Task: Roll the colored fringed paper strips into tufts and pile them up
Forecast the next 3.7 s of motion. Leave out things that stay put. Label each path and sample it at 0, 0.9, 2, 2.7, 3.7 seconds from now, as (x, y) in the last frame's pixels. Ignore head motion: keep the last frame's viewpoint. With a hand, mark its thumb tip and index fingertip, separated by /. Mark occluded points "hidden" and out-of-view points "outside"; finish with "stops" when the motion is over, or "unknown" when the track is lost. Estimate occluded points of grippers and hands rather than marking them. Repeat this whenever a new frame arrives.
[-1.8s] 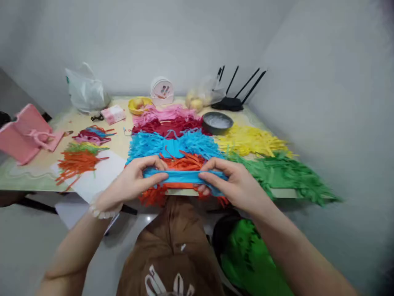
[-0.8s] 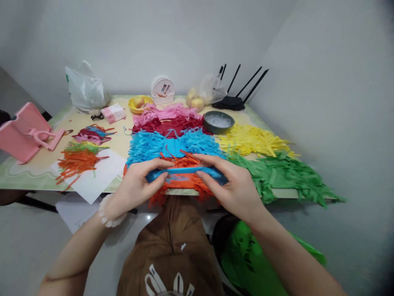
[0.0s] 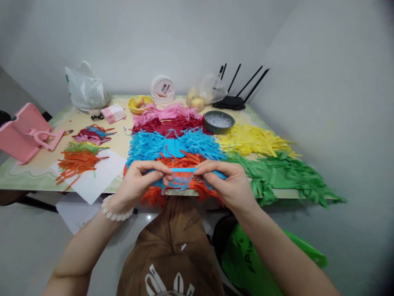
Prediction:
blue fringed paper strip: (183, 171) (181, 181) (183, 176) (183, 173) (178, 181)
left hand: (168, 173)/(170, 175) (170, 178)/(182, 177) (177, 175)/(173, 181) (170, 175)/(177, 180) (167, 179)/(177, 176)
right hand: (201, 174)/(194, 177) (179, 182)/(177, 188) (191, 176)/(189, 182) (195, 176)/(189, 177) (176, 185)/(178, 192)

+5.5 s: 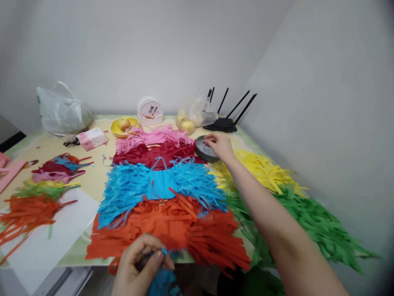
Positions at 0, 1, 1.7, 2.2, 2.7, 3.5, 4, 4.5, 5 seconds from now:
blue fringed paper strip: (163, 278) outside outside outside outside outside outside outside outside
left hand: (164, 247)/(164, 256) outside outside (141, 295)/(140, 291) outside outside outside outside (59, 209)/(66, 204)
right hand: (204, 141)/(203, 141) outside outside/(148, 286) outside/(146, 287) outside/(146, 286) outside (141, 292)/outside unknown

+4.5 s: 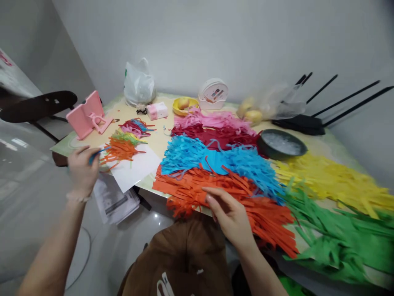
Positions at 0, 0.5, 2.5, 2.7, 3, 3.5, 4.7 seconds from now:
blue fringed paper strip: (93, 158) (110, 151) (119, 153) stops
dark red fringed paper strip: (213, 136) (213, 136) (216, 122) (219, 124) (224, 128) (218, 131) (220, 117)
left hand: (103, 155)/(104, 152) (142, 147)/(143, 146) (201, 112)/(202, 113) unknown

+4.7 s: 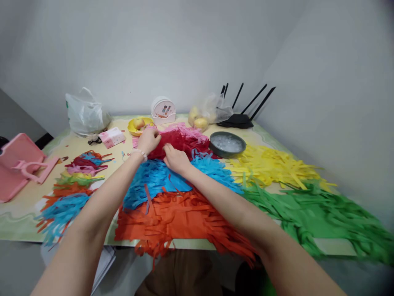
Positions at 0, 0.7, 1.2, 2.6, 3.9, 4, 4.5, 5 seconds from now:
dark red fringed paper strip: (169, 139) (71, 81) (154, 217) (201, 277) (206, 282) (207, 279) (204, 269) (206, 278)
left hand: (158, 136)/(159, 140) (49, 83)/(58, 88) (146, 211)/(141, 221) (175, 292)/(175, 251) (171, 289)/(174, 290) (177, 279)/(178, 264) (185, 281)/(177, 282) (170, 279)/(180, 276)
right hand: (165, 156)/(164, 150) (167, 160)/(169, 157) (159, 210)/(147, 190) (268, 293)/outside (250, 277)/outside (253, 280)/outside (224, 272)/(221, 268) (241, 280)/(236, 280)

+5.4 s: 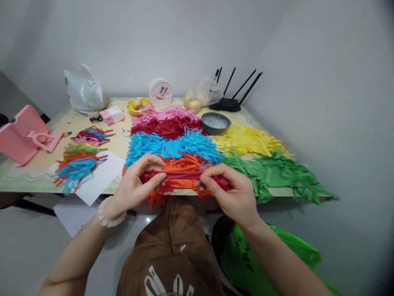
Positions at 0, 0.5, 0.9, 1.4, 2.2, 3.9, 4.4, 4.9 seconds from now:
dark red fringed paper strip: (183, 175) (183, 178) (185, 174) (181, 188) (181, 186) hidden (172, 166) (170, 189)
left hand: (166, 174)/(165, 171) (171, 175)/(162, 176) (171, 178)/(177, 175) (171, 186)/(177, 188) (175, 192)/(183, 187) unknown
right hand: (200, 177)/(200, 179) (199, 180)/(199, 180) (201, 179)/(195, 177) (203, 188)/(189, 195) (180, 190)/(181, 199) (198, 118)/(199, 117) (193, 128)/(195, 131) (176, 169)/(178, 169)

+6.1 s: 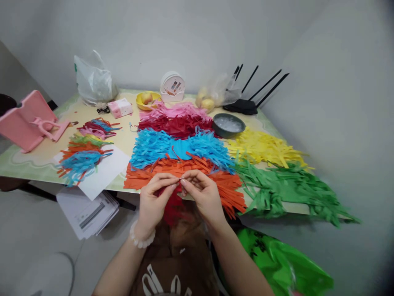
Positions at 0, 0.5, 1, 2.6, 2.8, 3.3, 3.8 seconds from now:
dark red fringed paper strip: (174, 203) (177, 201) (174, 210) (74, 167) stops
pink fringed paper strip: (175, 111) (175, 111) (175, 111) (173, 109) (177, 108) (177, 109) (158, 92)
left hand: (175, 185)/(180, 182) (175, 185)/(173, 183) (176, 189)/(175, 190) (158, 112)/(157, 115) (176, 108)/(176, 109) (174, 106)/(173, 107) (144, 72)/(142, 72)
right hand: (180, 181)/(182, 180) (181, 181)/(183, 179) (174, 185)/(174, 188) (179, 109)/(179, 106) (179, 115)/(180, 111) (182, 105)/(181, 106) (172, 118)/(173, 114)

